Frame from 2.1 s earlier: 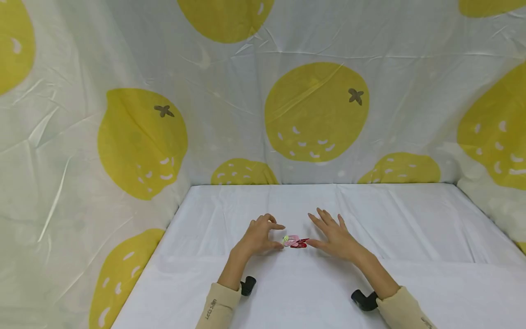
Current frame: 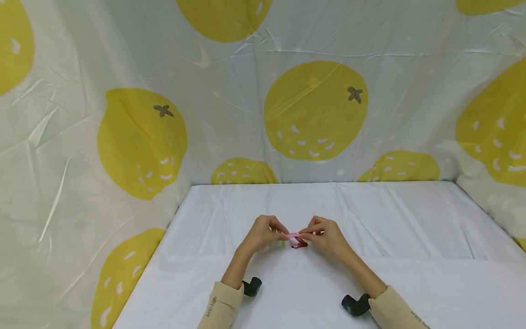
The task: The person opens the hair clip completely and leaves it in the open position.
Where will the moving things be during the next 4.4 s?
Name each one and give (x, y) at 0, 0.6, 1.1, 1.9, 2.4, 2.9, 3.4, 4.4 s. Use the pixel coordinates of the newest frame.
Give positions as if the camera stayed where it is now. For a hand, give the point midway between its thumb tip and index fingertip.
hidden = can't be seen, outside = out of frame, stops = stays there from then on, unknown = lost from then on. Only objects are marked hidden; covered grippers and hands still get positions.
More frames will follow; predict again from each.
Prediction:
pink hair clip: (293, 235) (296, 227) (297, 225) (297, 223) (297, 225) (297, 224) (297, 222) (297, 218)
left hand: (283, 237) (286, 230) (286, 229) (285, 227) (286, 229) (286, 227) (286, 226) (286, 221)
right hand: (295, 237) (298, 227) (298, 228) (298, 228) (299, 229) (299, 227) (299, 226) (300, 221)

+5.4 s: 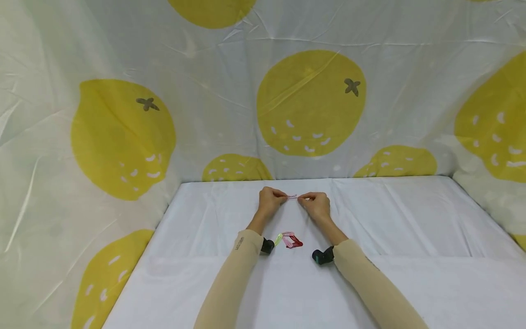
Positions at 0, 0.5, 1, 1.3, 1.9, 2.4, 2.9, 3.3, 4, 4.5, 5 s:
left hand: (282, 197) (281, 199) (280, 200) (276, 209) (276, 234) (278, 237) (277, 237) (277, 235) (278, 230) (282, 231) (285, 229)
right hand: (294, 199) (294, 201) (295, 201) (296, 204) (289, 232) (286, 237) (287, 237) (289, 235) (287, 230) stops

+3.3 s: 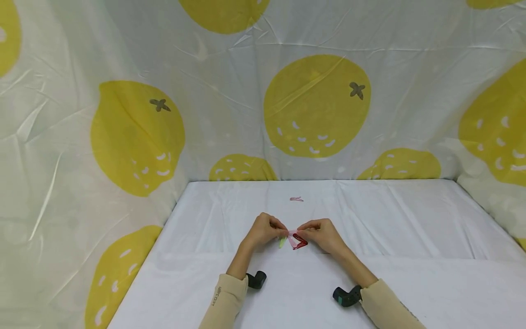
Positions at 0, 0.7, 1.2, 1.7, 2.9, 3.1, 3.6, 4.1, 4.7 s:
pink hair clip: (293, 232) (293, 228) (293, 227) (295, 225) (296, 221) stops
left hand: (282, 233) (282, 228) (286, 229) (289, 227) (286, 222) (285, 222) (285, 225) (286, 221) (286, 220)
right hand: (293, 233) (292, 228) (291, 226) (292, 225) (296, 223) stops

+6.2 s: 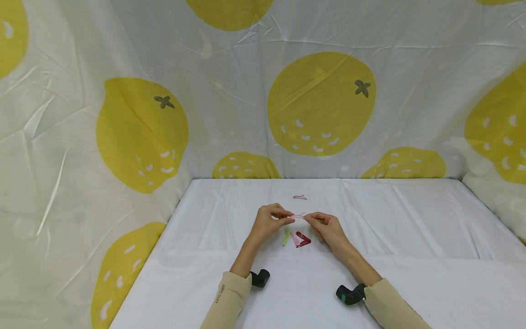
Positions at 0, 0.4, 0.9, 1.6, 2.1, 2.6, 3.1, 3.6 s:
pink hair clip: (298, 216) (298, 215) (298, 215) (299, 204) stops
left hand: (289, 218) (289, 217) (288, 217) (289, 204) (288, 200) (288, 200) (289, 201) (283, 209)
right hand: (300, 220) (300, 219) (298, 220) (299, 206) stops

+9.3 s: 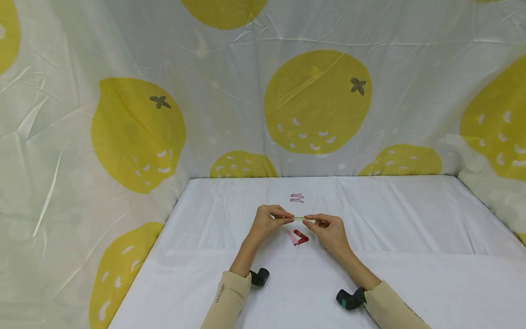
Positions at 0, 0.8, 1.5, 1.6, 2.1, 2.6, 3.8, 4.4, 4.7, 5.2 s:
light green hair clip: (298, 218) (299, 218) (296, 211) (296, 209) (295, 204) stops
left hand: (288, 219) (289, 219) (285, 210) (285, 208) (284, 203) (285, 204) (282, 212) (284, 228) stops
right hand: (299, 221) (300, 221) (297, 212) (297, 209) (297, 204) (297, 205) (297, 206) (299, 236) stops

